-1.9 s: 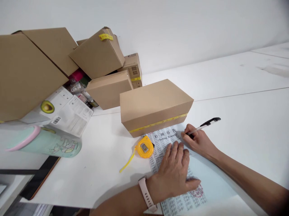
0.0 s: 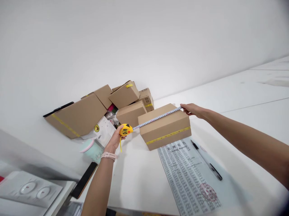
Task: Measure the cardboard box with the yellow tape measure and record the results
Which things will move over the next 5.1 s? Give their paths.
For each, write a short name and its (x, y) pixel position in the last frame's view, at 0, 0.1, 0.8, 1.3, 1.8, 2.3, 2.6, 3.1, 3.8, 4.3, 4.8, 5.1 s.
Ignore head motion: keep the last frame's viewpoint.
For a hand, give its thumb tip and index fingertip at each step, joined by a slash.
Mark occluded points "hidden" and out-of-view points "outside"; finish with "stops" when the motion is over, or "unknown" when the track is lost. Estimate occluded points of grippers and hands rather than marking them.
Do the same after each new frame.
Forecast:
yellow tape measure: (126, 130) (126, 129) (131, 129) (161, 164) (172, 139) (178, 141) (178, 141) (140, 151) (156, 153) (180, 164) stops
cardboard box with yellow tape stripe: (164, 126) (164, 126) (164, 127) (161, 127) (161, 127) (161, 127) (161, 127) (161, 127) (161, 120) stops
left hand: (124, 125)/(127, 127) (125, 125)/(127, 127) (128, 123)/(132, 125) (157, 162)/(165, 155) (163, 128)/(169, 132) (171, 131)/(174, 134) (171, 130)/(174, 133) (140, 146)/(139, 145) (158, 149)/(155, 142) (181, 162)/(176, 151) (187, 166)/(176, 152) (185, 166)/(174, 151)
right hand: (179, 105)/(182, 110) (176, 107)/(179, 111) (173, 110)/(177, 114) (160, 101)/(167, 104) (156, 105)/(154, 107) (156, 107)/(155, 112) (155, 106)/(154, 111) (186, 109)/(179, 111) (165, 102)/(163, 105) (167, 106)/(156, 106) stops

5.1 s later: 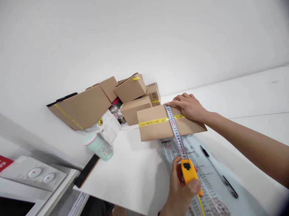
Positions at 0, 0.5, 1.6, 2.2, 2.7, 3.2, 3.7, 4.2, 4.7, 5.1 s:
yellow tape measure: (191, 175) (191, 176) outside (188, 165) (170, 139) (173, 143) stops
cardboard box with yellow tape stripe: (170, 122) (170, 123) (171, 134) (170, 133) (160, 121) stops
black and clear pen: (219, 172) (219, 172) (219, 172) (219, 172) (204, 142) (207, 145) (210, 147) (209, 141) stops
light blue printed report sheet: (203, 178) (203, 178) (203, 178) (211, 190) (203, 177) (206, 183) stops
right hand: (178, 104)/(166, 105) (177, 104)/(166, 105) (212, 159)/(204, 156) (208, 164)/(206, 162) (217, 160)/(208, 153) unknown

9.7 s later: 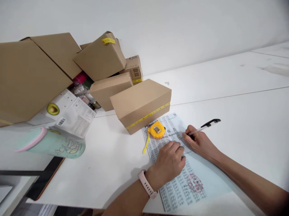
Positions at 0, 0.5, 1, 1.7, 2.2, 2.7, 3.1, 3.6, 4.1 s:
yellow tape measure: (157, 130) (157, 130) (157, 130) (157, 130) (156, 128) (157, 128) (168, 124) (91, 112) (106, 110)
black and clear pen: (202, 128) (202, 128) (202, 128) (203, 127) (201, 141) (184, 170) stops
left hand: (184, 157)/(185, 152) (185, 156)/(186, 152) (184, 156)/(186, 152) (184, 156)/(186, 153) (170, 139)/(170, 135) (165, 134)/(155, 126) (179, 131)/(169, 120) (81, 107)/(89, 108) (97, 107)/(104, 108)
right hand: (183, 134)/(189, 138) (183, 134)/(189, 138) (183, 134)/(190, 137) (183, 134)/(190, 137) (195, 132)/(184, 127) (197, 125)/(191, 120) (187, 107)/(176, 117) (195, 62)/(201, 59) (157, 83)/(160, 82)

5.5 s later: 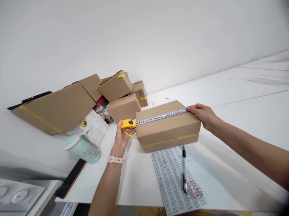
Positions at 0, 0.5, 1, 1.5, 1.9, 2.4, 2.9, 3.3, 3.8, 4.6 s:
yellow tape measure: (129, 124) (127, 128) (124, 126) (123, 127) (125, 126) (183, 172) (192, 149) (189, 156) (143, 159) hidden
cardboard box with yellow tape stripe: (168, 126) (169, 126) (169, 126) (167, 127) (167, 128) (167, 128) (167, 128) (167, 128) (168, 127) (169, 116)
left hand: (123, 119)/(128, 120) (121, 123)/(127, 124) (118, 121)/(126, 123) (118, 122)/(126, 124) (119, 121)/(126, 123) (183, 184)/(183, 161) (183, 148)/(189, 140) (189, 165)/(183, 146) (143, 159)/(140, 148) unknown
right hand: (185, 109)/(191, 111) (185, 108)/(189, 111) (184, 108)/(187, 109) (184, 109)/(187, 110) (185, 107)/(184, 107) (159, 104)/(161, 103) (156, 108)/(160, 108) (157, 100)/(159, 101) (194, 111)/(186, 105) (177, 94)/(171, 96)

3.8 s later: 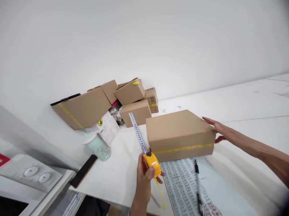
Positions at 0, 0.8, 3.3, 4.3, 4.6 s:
yellow tape measure: (152, 164) hidden outside (176, 148) (172, 152)
cardboard box with yellow tape stripe: (180, 136) (181, 125) (183, 142) (168, 123) (166, 122)
black and clear pen: (198, 187) (198, 187) (198, 187) (191, 163) (203, 167)
light blue printed report sheet: (200, 188) (200, 188) (200, 188) (197, 173) (195, 172)
right hand: (209, 123)/(200, 116) (191, 104)/(185, 105) unknown

